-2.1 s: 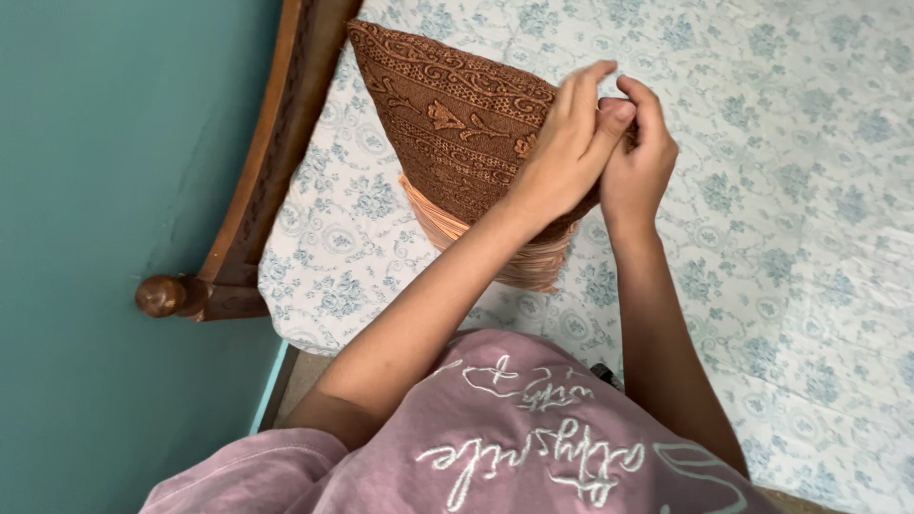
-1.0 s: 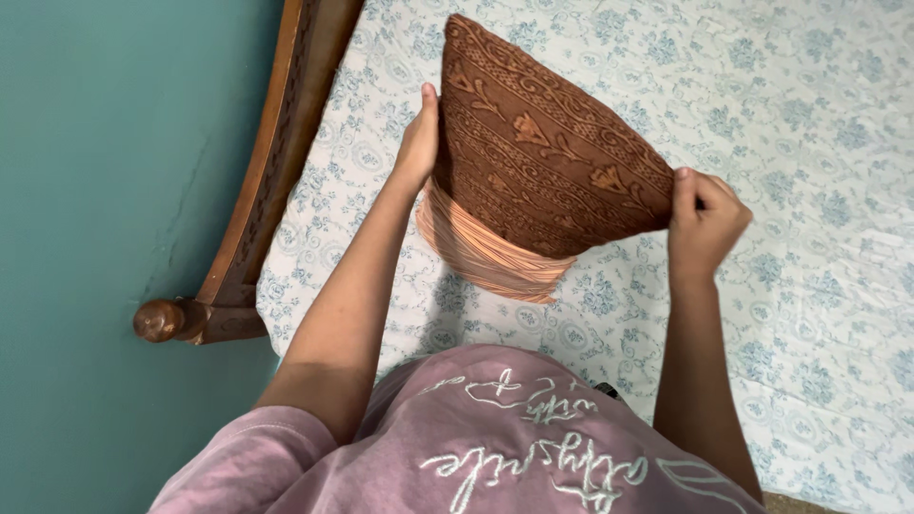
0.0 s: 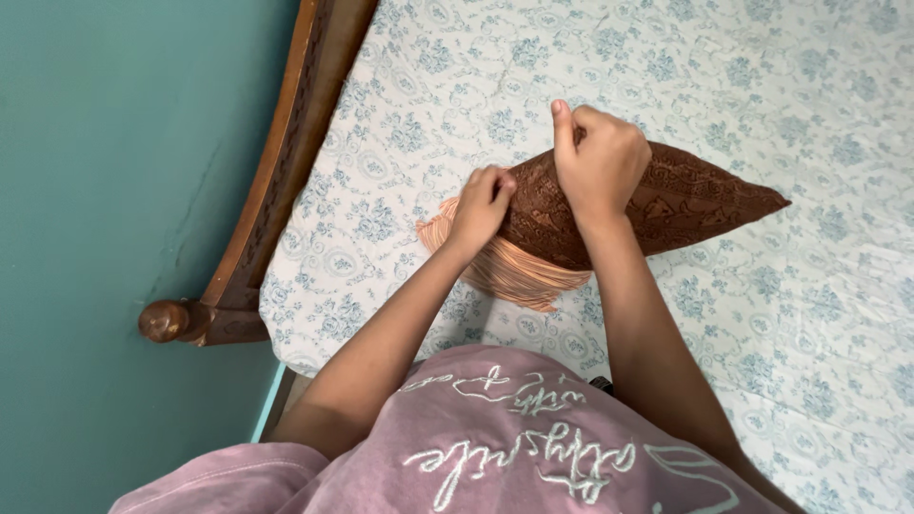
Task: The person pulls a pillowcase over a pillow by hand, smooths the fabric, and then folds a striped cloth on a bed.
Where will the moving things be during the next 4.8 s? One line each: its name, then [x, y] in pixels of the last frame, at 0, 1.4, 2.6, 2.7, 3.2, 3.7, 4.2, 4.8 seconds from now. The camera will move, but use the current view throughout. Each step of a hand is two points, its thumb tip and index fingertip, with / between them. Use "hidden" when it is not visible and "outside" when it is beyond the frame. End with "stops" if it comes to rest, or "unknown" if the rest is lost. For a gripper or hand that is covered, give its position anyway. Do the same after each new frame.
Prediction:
brown patterned pillow: [628, 203] [620, 222] [525, 192] [511, 187] [460, 175] [412, 190] [401, 206] [415, 219]
left hand: [509, 179]/[507, 185] [494, 263]/[479, 202] [440, 193]/[429, 166] [433, 183]/[421, 156] [541, 190]/[516, 110] [488, 150]/[460, 145] [415, 147]/[390, 150] [445, 165]/[416, 166]
right hand: [559, 101]/[570, 143] [599, 128]/[588, 171] [666, 145]/[653, 150] [676, 151]/[660, 156] [580, 138]/[568, 153] [518, 217]/[536, 205] [504, 247]/[525, 236] [535, 264]/[551, 254]

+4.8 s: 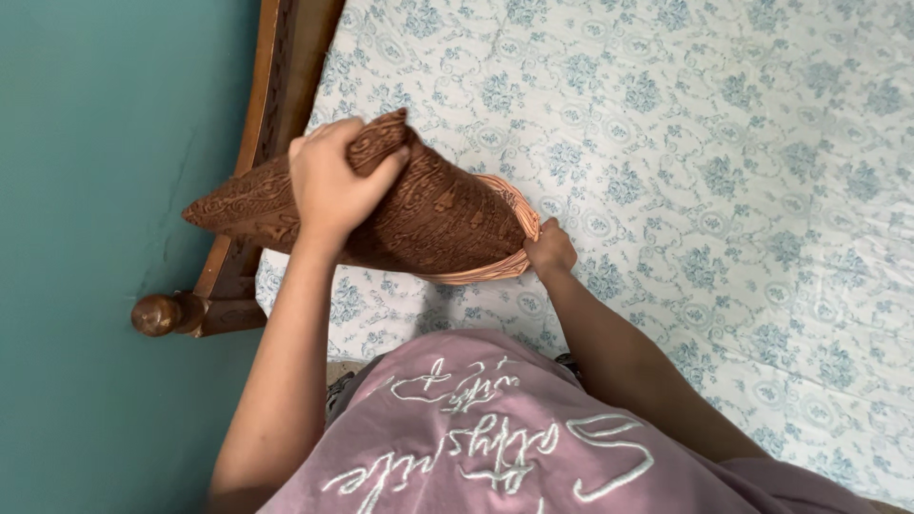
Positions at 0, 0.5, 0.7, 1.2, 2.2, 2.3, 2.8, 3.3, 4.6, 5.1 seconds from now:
brown patterned pillow: [378, 207] [418, 180] [435, 173] [464, 169] [562, 147] [559, 151] [569, 168] [581, 196] [514, 167] [449, 169]
orange striped pillowcase: [503, 261] [485, 266] [485, 266] [485, 266] [485, 266] [485, 266] [439, 215] [446, 192] [487, 257] [487, 257]
left hand: [403, 149]/[375, 152] [523, 137]/[489, 107] [540, 135]/[526, 97] [464, 144]/[439, 95] [500, 144]/[490, 118] [502, 151]/[503, 125] [460, 225]/[444, 197] [463, 238]/[455, 196] [449, 166]/[430, 138] [353, 178]/[313, 148]
right hand: [527, 243]/[544, 231] [535, 174]/[531, 164] [575, 112]/[551, 108] [599, 92]/[591, 113] [483, 153]/[524, 98] [477, 141]/[520, 108] [609, 101]/[612, 123] [662, 177]/[658, 203] [495, 131]/[526, 98] [540, 129]/[603, 94]

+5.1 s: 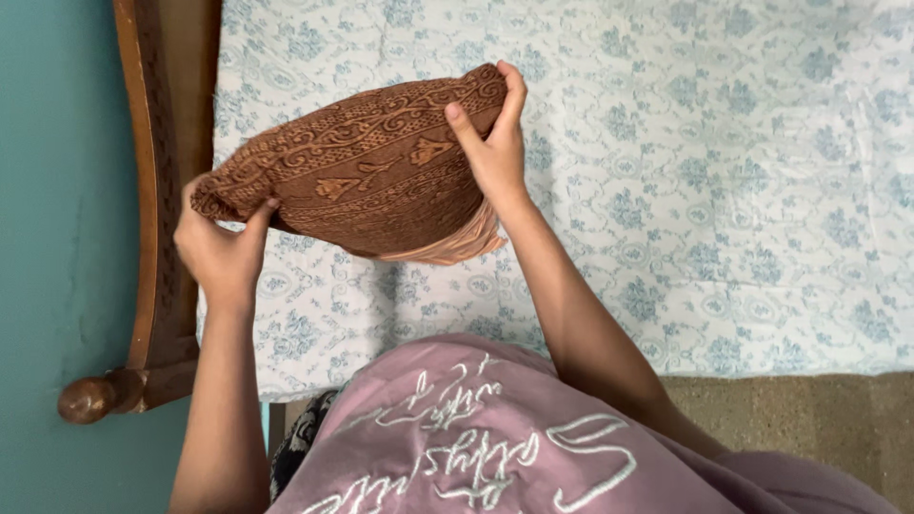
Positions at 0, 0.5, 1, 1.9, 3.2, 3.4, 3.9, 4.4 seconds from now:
brown patterned pillow: [371, 168] [322, 209] [308, 224] [298, 228] [405, 170] [436, 162] [457, 146] [511, 157]
orange striped pillowcase: [450, 248] [450, 248] [451, 234] [470, 241] [388, 274] stops
left hand: [275, 200]/[221, 179] [393, 167]/[351, 122] [278, 203]/[235, 188] [275, 188]/[205, 158] [423, 187]/[362, 106] [380, 197]/[319, 123] [354, 164]/[334, 129] [441, 175]/[447, 160]
right hand: [452, 109]/[505, 61] [417, 138]/[404, 130] [441, 201]/[467, 185] [476, 214]/[488, 201] [529, 88]/[517, 101] [585, 85]/[566, 98] [603, 96]/[627, 81] [466, 118]/[490, 132]

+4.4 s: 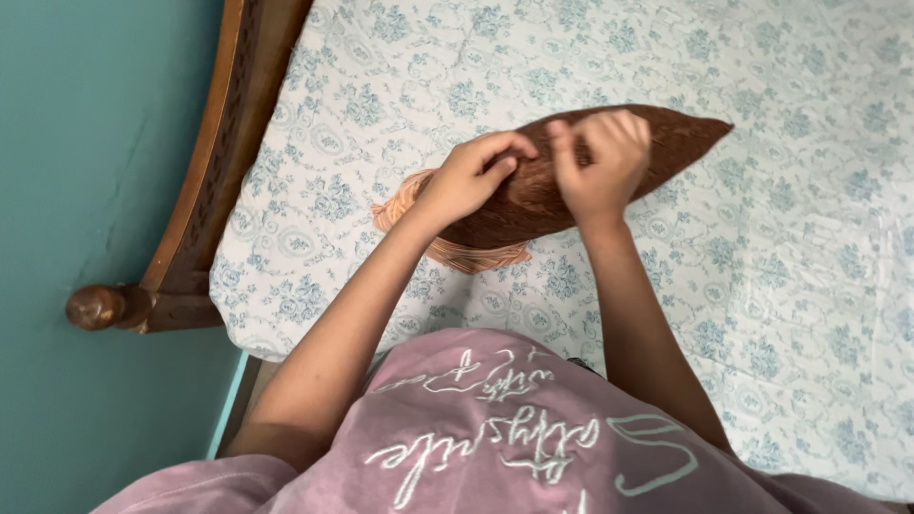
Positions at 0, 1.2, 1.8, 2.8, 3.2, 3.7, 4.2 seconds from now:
brown patterned pillow: [571, 174] [675, 285] [602, 237] [601, 261] [620, 121] [582, 173] [582, 173]
left hand: [512, 168]/[521, 156] [381, 287]/[376, 267] [450, 185]/[434, 189] [453, 157]/[450, 159] [480, 83]/[468, 83] [389, 233]/[378, 230] [383, 279]/[371, 276]
right hand: [558, 120]/[572, 141] outside [845, 219]/[817, 266] [871, 308]/[842, 328] [843, 223]/[816, 226] [589, 237]/[585, 238] [552, 283]/[549, 289]

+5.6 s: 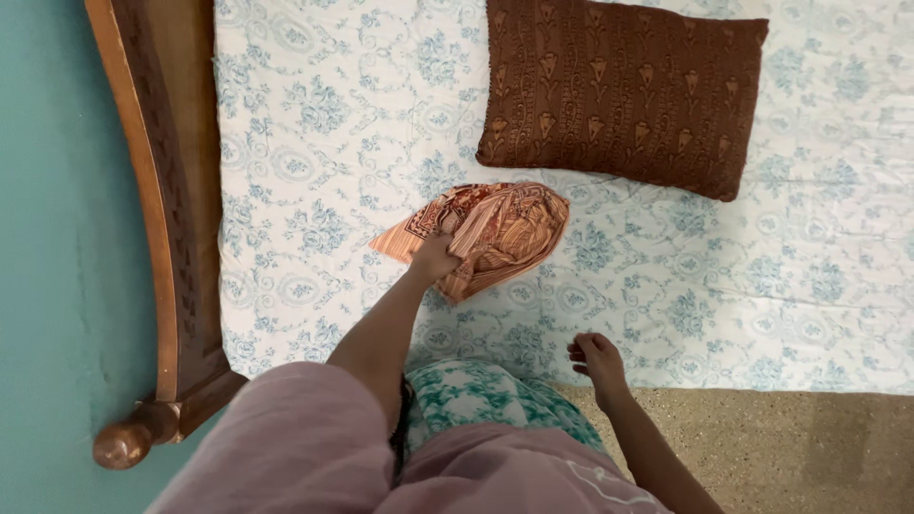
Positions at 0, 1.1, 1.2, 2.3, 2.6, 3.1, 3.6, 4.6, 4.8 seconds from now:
orange striped pillowcase: [486, 236] [663, 308] [669, 279] [635, 212] [640, 213] [695, 207] [610, 154] [652, 194] [649, 192]
left hand: [459, 260]/[454, 246] [557, 235]/[599, 174] [562, 177]/[595, 138] [674, 141]/[695, 129] [683, 134]/[694, 128] [451, 210]/[434, 183] [457, 128]/[462, 133] [672, 186]/[658, 211] [682, 223]/[649, 202]
right hand: [581, 333]/[574, 342] [518, 194]/[522, 165] [524, 203]/[533, 161] [564, 187]/[592, 115] [603, 162]/[598, 148] [768, 94]/[760, 78] [845, 82]/[836, 73] [675, 181]/[652, 132] [679, 163]/[661, 146]

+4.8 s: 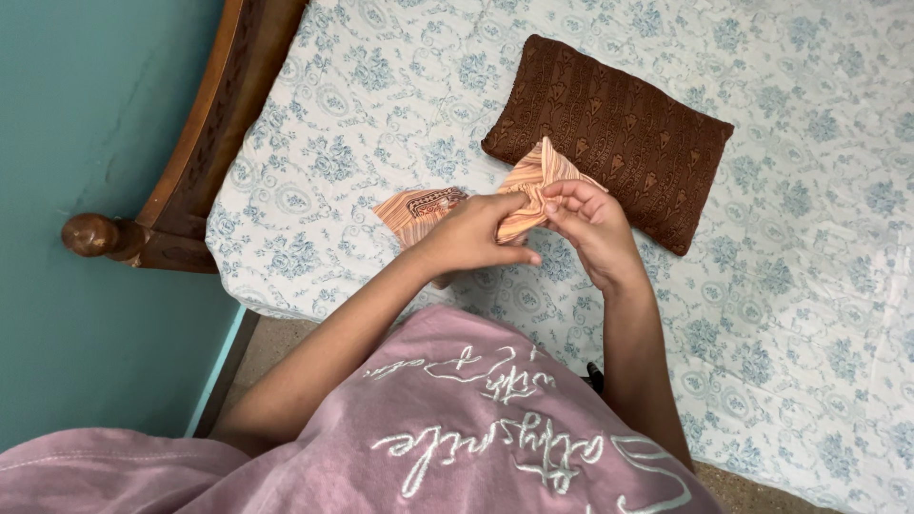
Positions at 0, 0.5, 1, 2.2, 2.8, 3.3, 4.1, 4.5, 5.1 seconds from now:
orange striped pillowcase: [507, 204] [506, 201] [500, 226] [537, 224] [542, 235] [526, 244] [540, 257] [512, 209] [506, 189]
left hand: [535, 245]/[518, 226] [526, 219]/[516, 220] [515, 205]/[501, 188] [508, 257]/[519, 210] [507, 262]/[497, 251] [517, 247]/[531, 222] [457, 272]/[467, 249] [392, 183]/[380, 176] [374, 136]/[368, 131]
right hand: [549, 206]/[542, 193] [535, 214]/[537, 197] [545, 201]/[539, 204] [621, 181]/[608, 195] [630, 175]/[614, 205] [622, 176]/[605, 204] [684, 168]/[659, 196] [637, 211]/[645, 226] [653, 213]/[669, 204]

